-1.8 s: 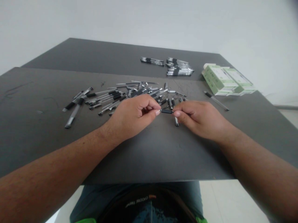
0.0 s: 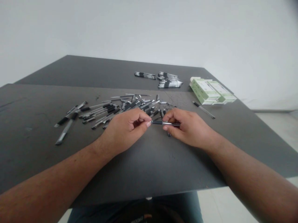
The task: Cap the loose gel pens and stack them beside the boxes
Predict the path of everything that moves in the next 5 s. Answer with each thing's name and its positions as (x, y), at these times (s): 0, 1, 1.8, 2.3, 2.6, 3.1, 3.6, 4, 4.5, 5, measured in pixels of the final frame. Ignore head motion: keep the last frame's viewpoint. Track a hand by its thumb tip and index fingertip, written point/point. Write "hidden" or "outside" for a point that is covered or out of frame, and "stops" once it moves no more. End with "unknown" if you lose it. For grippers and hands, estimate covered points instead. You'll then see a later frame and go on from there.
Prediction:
clear gel pen with black grip: (168, 124) (160, 123) (160, 123) (167, 124) (165, 123) (161, 123) (169, 111) (171, 108) (172, 104) (185, 92)
left hand: (147, 123)/(149, 124) (147, 123)/(149, 124) (147, 122)/(148, 123) (147, 122)/(149, 124) (147, 122)/(149, 124) (148, 123)/(149, 123) (124, 97)/(126, 93) (134, 112)/(137, 108) (129, 109)/(133, 106) (132, 111)/(136, 107)
right hand: (165, 127)/(164, 123) (164, 125)/(163, 128) (164, 124)/(163, 127) (164, 126)/(162, 124) (164, 126)/(162, 124) (164, 125)/(163, 128) (168, 114)/(169, 116) (169, 111)/(171, 114) (172, 107)/(174, 112) (185, 98)/(186, 99)

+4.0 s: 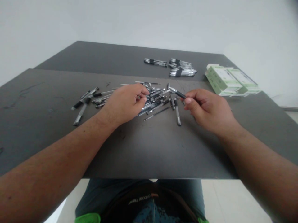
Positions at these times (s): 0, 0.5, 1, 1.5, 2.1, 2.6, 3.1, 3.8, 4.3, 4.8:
clear gel pen with black grip: (183, 96) (185, 92) (200, 79) (198, 98) (192, 105) (195, 99) (202, 100) (204, 93) (183, 122) (185, 117)
clear pen cap with black clip: hidden hidden (194, 109) (194, 109) hidden hidden hidden (193, 97) (170, 120) (167, 117)
left hand: (143, 99)/(147, 96) (138, 96)/(143, 94) (142, 98)/(145, 95) (142, 98)/(145, 96) (143, 99)/(144, 98) (144, 101)/(145, 99) (144, 102)/(145, 100) (149, 104)/(151, 103) (165, 123)/(166, 121) (159, 118)/(160, 120)
right hand: (182, 99)/(183, 104) (185, 95)/(185, 101) (199, 86)/(199, 88) (196, 103)/(201, 104) (195, 110)/(198, 109) (201, 106)/(201, 104) (205, 109)/(204, 107) (198, 102)/(197, 102) (173, 126)/(171, 121) (172, 119)/(171, 120)

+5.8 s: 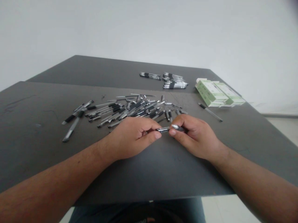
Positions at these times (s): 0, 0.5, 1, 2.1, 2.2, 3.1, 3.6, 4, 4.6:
clear gel pen with black grip: (182, 129) (180, 129) (180, 126) (177, 139) (178, 138) (183, 130) (185, 130) (182, 130) (181, 142)
clear pen cap with black clip: (164, 129) (164, 130) (164, 129) (161, 133) (160, 133) (164, 130) (165, 131) (165, 131) (159, 134)
right hand: (170, 130)/(171, 133) (167, 131)/(171, 135) (169, 130)/(173, 133) (174, 140)/(162, 139) (174, 140)/(161, 139) (172, 130)/(172, 133) (172, 131)/(173, 133) (172, 131)/(172, 133) (172, 141)/(164, 142)

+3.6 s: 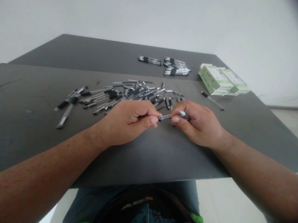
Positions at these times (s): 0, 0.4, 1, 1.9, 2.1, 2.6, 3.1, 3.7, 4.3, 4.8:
clear gel pen with black grip: (186, 116) (183, 117) (181, 129) (181, 115) (184, 112) (183, 111) (184, 111) (182, 112) (178, 120) (175, 121)
clear pen cap with black clip: (165, 118) (164, 118) (158, 121) (165, 120) (166, 120) (167, 122) (168, 122) (167, 123) (163, 123) (159, 124)
left hand: (155, 117)/(156, 124) (156, 122)/(156, 123) (159, 125)/(156, 125) (164, 127)/(166, 125) (163, 125)/(171, 123) (162, 126)/(152, 132) (160, 127)/(154, 133) (157, 128)/(154, 132) (155, 127)/(153, 130) (161, 125)/(159, 128)
right hand: (172, 118)/(173, 120) (171, 118)/(171, 121) (171, 128)/(163, 129) (170, 122)/(176, 124) (172, 121)/(179, 123) (173, 119)/(180, 124) (173, 120)/(179, 124) (172, 120)/(179, 123) (168, 125)/(175, 128) (165, 126)/(171, 127)

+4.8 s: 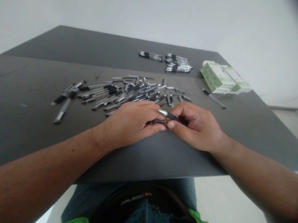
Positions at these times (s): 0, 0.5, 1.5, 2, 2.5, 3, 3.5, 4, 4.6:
clear gel pen with black grip: (176, 118) (179, 116) (179, 114) (180, 115) (181, 104) (178, 105) (175, 107) (175, 108) (174, 110)
clear pen cap with black clip: (160, 121) (163, 116) (163, 111) (162, 112) (155, 99) (156, 99) (160, 105) (161, 106) (161, 107)
left hand: (161, 122)/(160, 125) (161, 120)/(163, 118) (158, 113)/(154, 117) (158, 115)/(162, 112) (150, 104)/(150, 100) (148, 102)/(149, 99) (151, 106)/(157, 104) (153, 107)/(157, 107) (153, 108)/(157, 108)
right hand: (166, 123)/(172, 125) (169, 121)/(175, 126) (168, 118)/(174, 124) (169, 118)/(175, 124) (180, 106)/(176, 107) (178, 107)/(175, 109) (175, 110)/(173, 111) (175, 112)/(172, 113) (173, 113)/(171, 116)

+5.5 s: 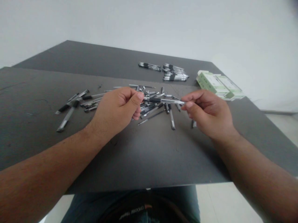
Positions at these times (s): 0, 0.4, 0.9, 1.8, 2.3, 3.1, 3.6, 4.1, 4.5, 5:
clear gel pen with black grip: (164, 101) (163, 101) (166, 98) (163, 104) (169, 78) hidden hidden hidden hidden hidden
clear pen cap with black clip: (146, 99) (144, 101) (147, 97) (145, 103) (157, 76) hidden hidden hidden hidden hidden
left hand: (145, 92)/(140, 108) (146, 92)/(139, 109) (146, 96)/(144, 100) (143, 90)/(139, 113) (150, 99)/(146, 119) (161, 110)/(144, 125) (157, 111)/(140, 125) (153, 110)/(142, 122) stops
right hand: (182, 104)/(181, 101) (184, 101)/(182, 101) (187, 98)/(185, 98) (179, 106)/(176, 106) (180, 82)/(178, 82) (155, 73)/(157, 67) (183, 74)/(182, 74) (210, 100)/(209, 98) (196, 101)/(196, 99) (171, 119)/(172, 112)

